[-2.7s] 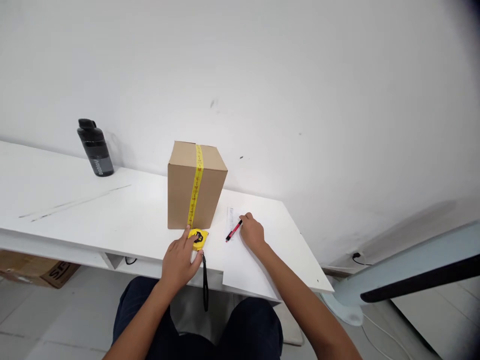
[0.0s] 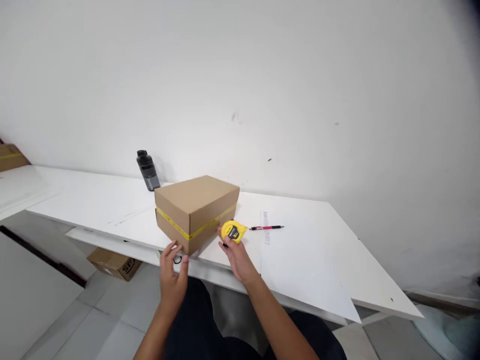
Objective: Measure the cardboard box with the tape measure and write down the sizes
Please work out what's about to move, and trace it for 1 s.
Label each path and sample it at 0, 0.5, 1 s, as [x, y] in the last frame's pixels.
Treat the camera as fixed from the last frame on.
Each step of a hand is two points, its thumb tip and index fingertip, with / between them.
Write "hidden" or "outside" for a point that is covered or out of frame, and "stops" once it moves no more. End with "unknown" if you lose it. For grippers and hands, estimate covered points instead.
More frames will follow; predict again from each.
yellow tape measure: [233, 233] [231, 276] [234, 283]
left hand: [184, 256]/[179, 246] [216, 298]/[211, 276] [225, 300]/[217, 284]
right hand: [224, 233]/[218, 228] [225, 281]/[225, 256] [237, 287]/[234, 263]

